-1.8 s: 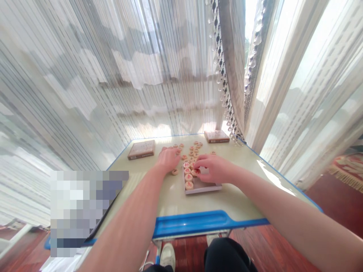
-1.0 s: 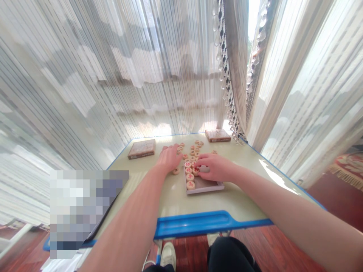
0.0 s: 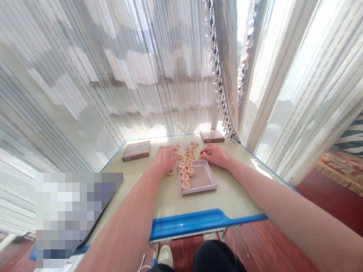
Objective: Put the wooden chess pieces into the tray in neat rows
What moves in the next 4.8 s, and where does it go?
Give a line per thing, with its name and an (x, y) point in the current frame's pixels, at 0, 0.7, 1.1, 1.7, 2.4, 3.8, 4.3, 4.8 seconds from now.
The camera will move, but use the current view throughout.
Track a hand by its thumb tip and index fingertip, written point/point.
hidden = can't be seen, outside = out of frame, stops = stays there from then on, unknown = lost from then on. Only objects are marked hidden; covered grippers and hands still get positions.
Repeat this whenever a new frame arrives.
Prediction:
round wooden chess piece: hidden (206, 151) (200, 163) (201, 172) (201, 174) (194, 179) stops
left hand: (176, 153)/(176, 150) (166, 155)/(167, 155) (169, 158)/(170, 160) (173, 161)/(175, 160) (178, 163)/(180, 166) stops
right hand: (202, 154)/(201, 153) (204, 151)/(203, 146) (201, 166)/(200, 165) (203, 174)/(204, 173) (202, 178)/(200, 175) (198, 181)/(196, 179) (196, 184)/(197, 179) (193, 181)/(199, 182)

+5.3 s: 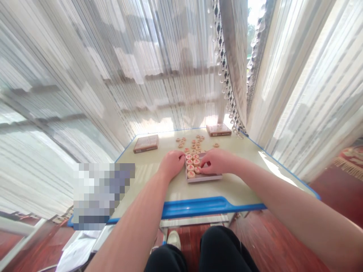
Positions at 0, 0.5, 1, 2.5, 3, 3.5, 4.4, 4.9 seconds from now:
left hand: (184, 157)/(187, 159) (185, 157)/(187, 159) (184, 157)/(187, 159) (188, 139)/(194, 139) (187, 141)/(189, 141) (186, 144)/(188, 142) (184, 143)/(188, 145) (187, 143)/(188, 143)
right hand: (199, 172)/(204, 172) (197, 164)/(198, 161) (197, 164)/(198, 163) (208, 141)/(207, 141) stops

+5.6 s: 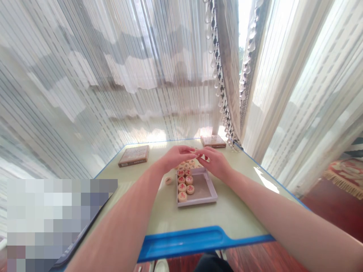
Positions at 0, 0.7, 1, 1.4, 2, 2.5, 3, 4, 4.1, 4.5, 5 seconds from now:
round wooden chess piece: (196, 153) (195, 155) (195, 154) (197, 154) (201, 184) (192, 190) stops
left hand: (197, 157)/(196, 153) (198, 158)/(195, 155) (197, 159)/(195, 157) (197, 158)/(195, 157) (176, 157)/(177, 160) (171, 160)/(169, 165) (170, 158)/(170, 166) (170, 158)/(168, 168) (170, 158)/(168, 167) (170, 158)/(169, 167) (175, 164)/(177, 158)
right hand: (199, 159)/(194, 156) (201, 158)/(198, 154) (198, 159)/(195, 154) (197, 159)/(195, 154) (203, 188)/(201, 184) (196, 187)/(196, 183) (192, 193)/(191, 191) (195, 195)/(187, 180) (195, 195)/(186, 180) (195, 192)/(188, 180) (197, 163)/(196, 165)

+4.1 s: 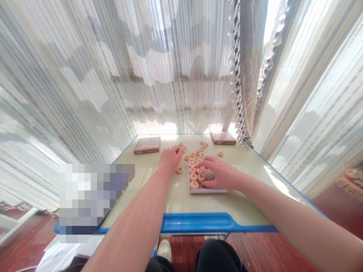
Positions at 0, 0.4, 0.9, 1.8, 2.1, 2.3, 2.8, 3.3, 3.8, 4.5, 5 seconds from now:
round wooden chess piece: hidden hidden hidden (187, 157) (186, 158) (186, 156) (197, 153) (201, 155) (202, 154) (206, 156) (210, 178)
left hand: (182, 149)/(179, 158) (181, 149)/(180, 157) (185, 155)/(188, 150) (188, 158)/(189, 155) (187, 158)/(187, 159) (186, 158)/(186, 157) (196, 152)/(193, 150) (204, 157)/(202, 153) (205, 159)/(204, 155) (201, 156)/(199, 153) (188, 155)/(190, 156)
right hand: (204, 183)/(197, 170) (205, 181)/(199, 169) (208, 156)/(206, 158) (208, 154)/(207, 158) (209, 153)/(208, 157) (209, 154)/(208, 158) (206, 158)/(202, 152) (205, 158)/(202, 154) (204, 158)/(202, 155) (207, 161)/(205, 157) (213, 180)/(212, 177)

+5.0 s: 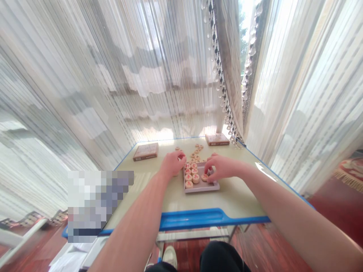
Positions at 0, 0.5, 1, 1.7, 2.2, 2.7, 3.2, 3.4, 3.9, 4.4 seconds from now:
round wooden chess piece: (204, 178) (204, 179) (204, 179) (205, 179) (204, 181) (204, 182) (201, 183) (199, 184) (199, 184) (197, 186)
left hand: (184, 158)/(186, 158) (179, 161)/(184, 158) (179, 158)/(182, 161) (181, 167)/(184, 167) stops
right hand: (207, 180)/(207, 177) (208, 178)/(205, 177) (210, 162)/(208, 163) (206, 179)/(203, 175) (205, 180)/(204, 183) (205, 174)/(206, 182) (204, 178)/(205, 184) (203, 180)/(204, 184) (201, 182)/(203, 186) (202, 187)/(198, 189)

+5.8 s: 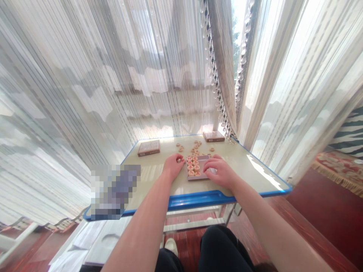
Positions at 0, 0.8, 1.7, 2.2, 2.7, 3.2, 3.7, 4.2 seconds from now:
round wooden chess piece: (180, 160) (186, 155) (195, 163) (195, 164) (196, 167) (200, 171) stops
left hand: (184, 161)/(183, 159) (187, 156)/(185, 152) (194, 164)/(196, 163) (193, 164)/(194, 163) (196, 167)/(197, 168) (175, 147)/(178, 153) (182, 152)/(182, 156) (182, 152)/(182, 156)
right hand: (207, 171)/(204, 175) (206, 167)/(205, 172) (197, 169)/(196, 164) (197, 171)/(198, 165) (198, 172)/(197, 167) (201, 172)/(203, 170) (199, 175)/(202, 172) (201, 171)/(201, 171)

